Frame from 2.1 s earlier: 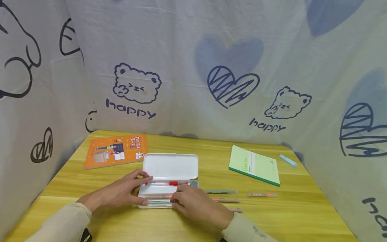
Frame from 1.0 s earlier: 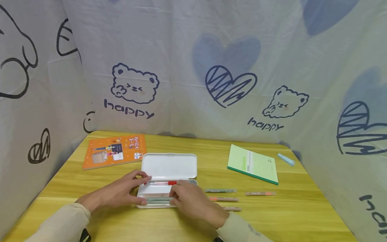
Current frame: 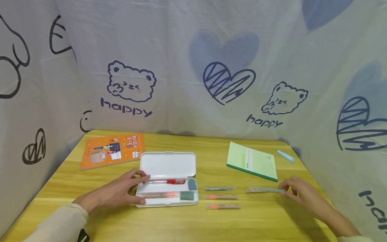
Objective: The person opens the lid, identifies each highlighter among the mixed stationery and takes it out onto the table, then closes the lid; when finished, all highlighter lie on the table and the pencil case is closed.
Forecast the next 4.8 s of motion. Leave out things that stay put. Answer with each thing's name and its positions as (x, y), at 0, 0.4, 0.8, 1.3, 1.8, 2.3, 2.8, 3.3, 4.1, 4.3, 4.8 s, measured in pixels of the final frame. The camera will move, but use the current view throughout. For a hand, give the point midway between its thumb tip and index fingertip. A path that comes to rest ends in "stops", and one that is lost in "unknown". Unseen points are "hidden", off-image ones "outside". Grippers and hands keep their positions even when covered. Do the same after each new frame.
green highlighter: (266, 191) (263, 200) (263, 200) (262, 195) (260, 199) (262, 201) stops
right hand: (272, 188) (267, 198) (267, 198) (264, 190) (256, 196) (257, 198) (254, 193) (211, 181) (170, 194) (169, 194) (167, 201)

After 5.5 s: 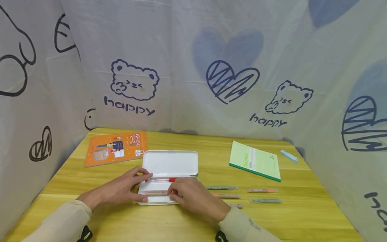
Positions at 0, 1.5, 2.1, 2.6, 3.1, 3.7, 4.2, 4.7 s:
orange highlighter: (160, 193) (236, 180) (270, 213) (270, 213) (274, 214) stops
right hand: (169, 192) (239, 178) (271, 206) (270, 208) (267, 196) (219, 172) (196, 166) unknown

